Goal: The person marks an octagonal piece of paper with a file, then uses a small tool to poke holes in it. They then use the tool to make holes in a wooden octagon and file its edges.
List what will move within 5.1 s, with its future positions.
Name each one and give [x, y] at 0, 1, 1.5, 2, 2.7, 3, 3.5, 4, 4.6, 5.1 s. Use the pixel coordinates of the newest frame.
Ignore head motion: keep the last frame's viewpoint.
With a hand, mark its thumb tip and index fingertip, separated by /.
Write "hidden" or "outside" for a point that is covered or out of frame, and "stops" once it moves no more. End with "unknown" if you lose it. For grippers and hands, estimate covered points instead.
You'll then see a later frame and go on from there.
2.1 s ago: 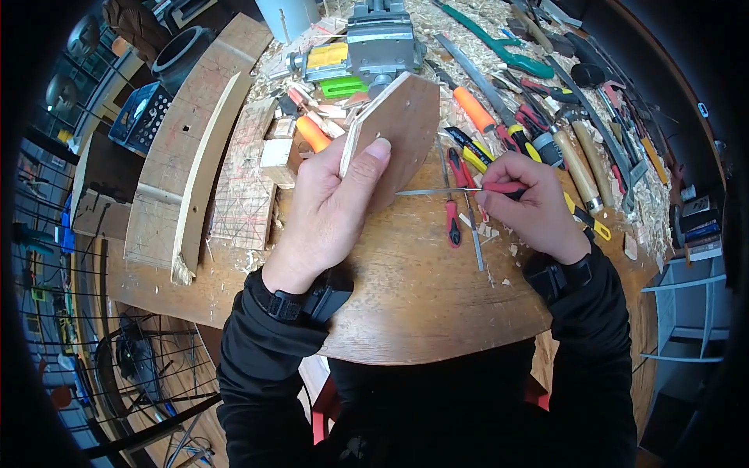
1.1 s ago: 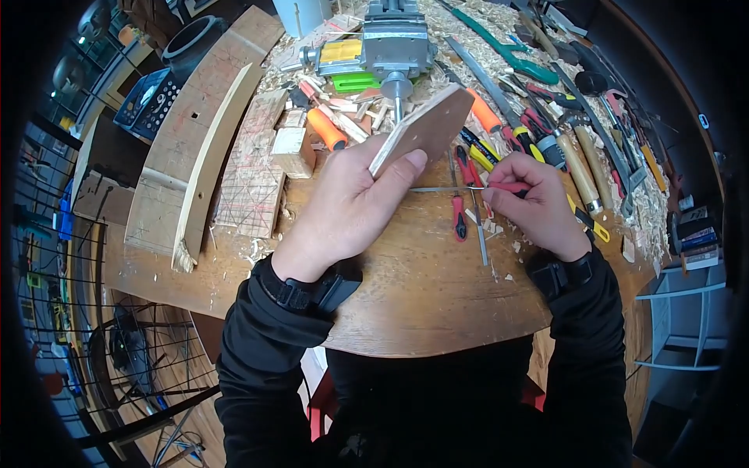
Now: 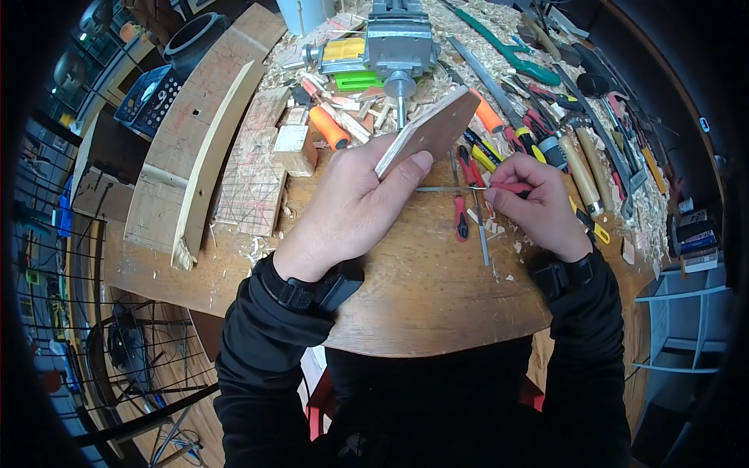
octagonal plywood board: [431, 132] [450, 161] [463, 180] [462, 181] [462, 181] [462, 181] [463, 183] [462, 184] [461, 184] [437, 146]
red-handled needle file: [481, 188] [482, 188] [493, 188] [495, 189] [495, 188] [495, 188] [497, 190] [496, 192] [492, 193] [482, 193]
left hand: [424, 161]/[421, 159] [445, 190]/[429, 186] [438, 209]/[439, 176] [437, 211]/[438, 176] unknown
right hand: [488, 196]/[494, 190] [487, 195]/[493, 189] [490, 194]/[490, 183] [491, 199]/[487, 178] [490, 198]/[487, 180] [491, 199]/[486, 179] [491, 197]/[483, 172] [491, 200]/[482, 173] [490, 200]/[485, 179] [489, 199]/[493, 190]

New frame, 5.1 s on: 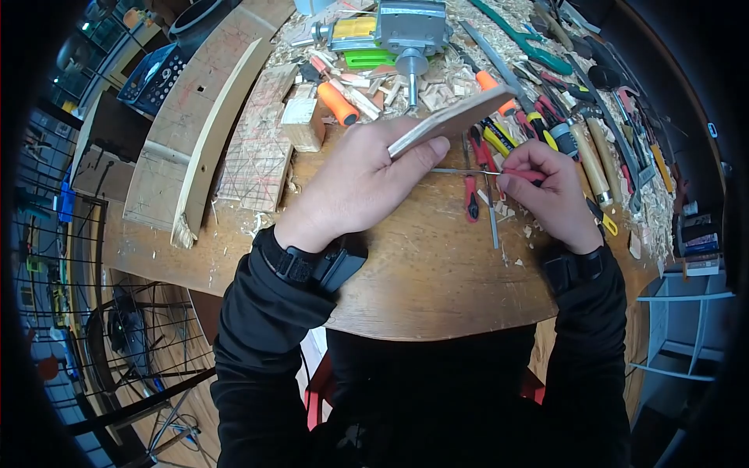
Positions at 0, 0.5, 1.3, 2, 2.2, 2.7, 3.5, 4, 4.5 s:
octagonal plywood board: [452, 121] [453, 124] [451, 123] [471, 156] [471, 157] [475, 159] [474, 158] [475, 158] [478, 163]
red-handled needle file: [494, 173] [495, 174] [495, 173] [495, 174] [495, 174] [502, 173] [500, 173] [500, 173] [513, 177]
left hand: [441, 145]/[432, 146] [442, 150]/[430, 152] [442, 150]/[433, 147] [445, 182]/[446, 151] [443, 182]/[446, 150] [443, 186]/[446, 150] [440, 185]/[444, 152] [441, 186]/[445, 153] [446, 196]/[444, 158]
right hand: [501, 180]/[505, 171] [501, 183]/[504, 173] [502, 182]/[504, 172] [501, 182]/[502, 168] [501, 182]/[502, 168] [500, 182]/[498, 164] [500, 183]/[498, 165] [500, 182]/[497, 162] [502, 181]/[494, 156]

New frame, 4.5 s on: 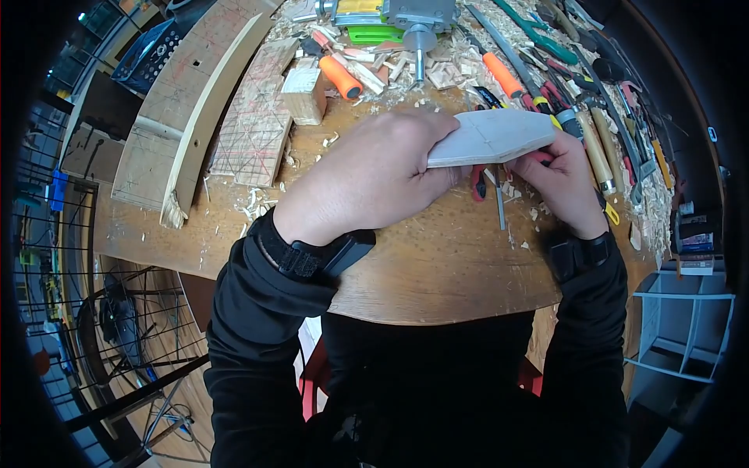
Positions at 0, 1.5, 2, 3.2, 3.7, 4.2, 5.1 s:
octagonal plywood board: [490, 138] [482, 132] [419, 72] [408, 67] [403, 64] stops
red-handled needle file: [522, 157] [505, 153] [520, 128] [493, 67] [499, 56] [505, 50] [503, 58]
left hand: [457, 170]/[455, 131] [448, 157]/[452, 123] [409, 90]/[412, 92] [391, 84]/[398, 69] [386, 82]/[391, 66] [382, 81]/[386, 64] [384, 79]/[388, 60]
right hand: [512, 160]/[503, 134] [513, 159]/[512, 146] [534, 137]/[539, 133] [512, 92]/[524, 80] [523, 83]/[534, 74] [527, 76]/[536, 70] [528, 82]/[535, 74]

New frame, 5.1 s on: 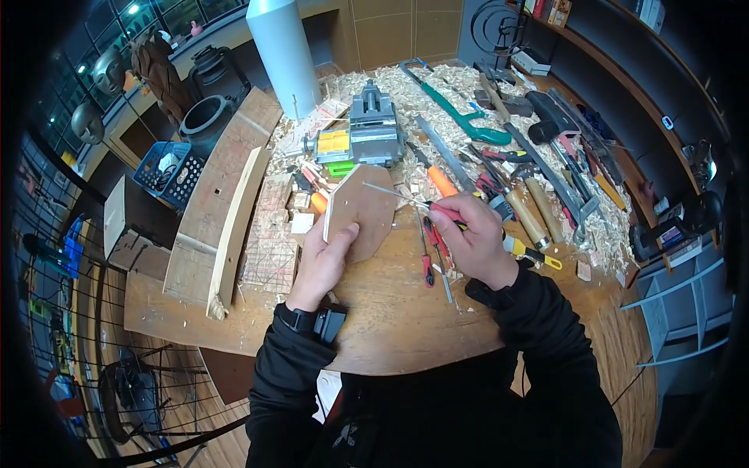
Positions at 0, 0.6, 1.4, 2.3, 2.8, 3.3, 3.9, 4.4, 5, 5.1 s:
red-handled needle file: [419, 204] [423, 201] [425, 208] [432, 219] [456, 231] [447, 228] [448, 227] [440, 223] stops
left hand: [353, 227]/[355, 208] [354, 232]/[357, 211] [357, 236]/[361, 214] [356, 224]/[355, 208] [335, 219]/[339, 203] [331, 219]/[336, 204] [350, 226]/[351, 209] [359, 234]/[360, 219] stops
right hand: [436, 216]/[441, 207] [439, 211]/[444, 203] [439, 221]/[452, 216] [444, 228]/[460, 240] [462, 242]/[476, 241] [454, 239]/[466, 236] [456, 234]/[467, 232] [447, 231]/[462, 229] [445, 237]/[456, 237] [446, 222]/[459, 227]

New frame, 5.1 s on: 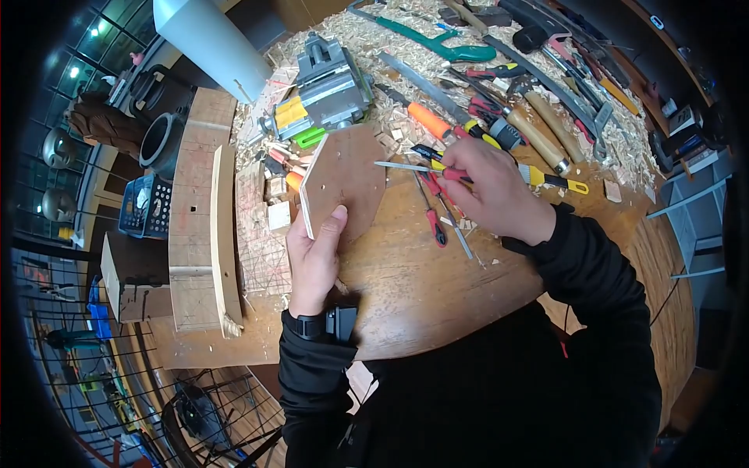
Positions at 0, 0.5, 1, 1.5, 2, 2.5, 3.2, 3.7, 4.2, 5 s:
red-handled needle file: [431, 170] [428, 169] [433, 171] [436, 171] [446, 173] [423, 195] [424, 185] stops
right hand: [439, 171]/[458, 173] [438, 174]/[460, 172] [450, 178]/[460, 169] [452, 181]/[468, 181] [453, 184]/[465, 174] [435, 206]/[445, 192] [435, 197]/[449, 185] stops

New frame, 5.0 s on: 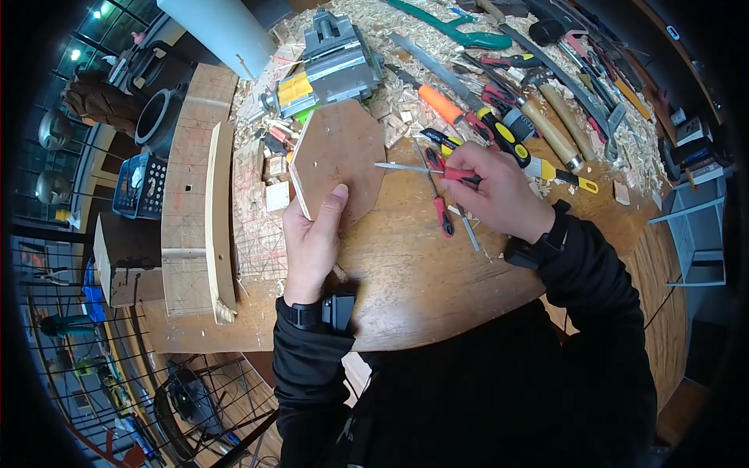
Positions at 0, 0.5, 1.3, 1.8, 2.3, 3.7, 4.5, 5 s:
left hand: [337, 188]/[342, 179] [342, 192]/[347, 183] [350, 194]/[353, 185] [351, 195]/[353, 186] [354, 197]/[356, 190] [367, 205]/[364, 199] stops

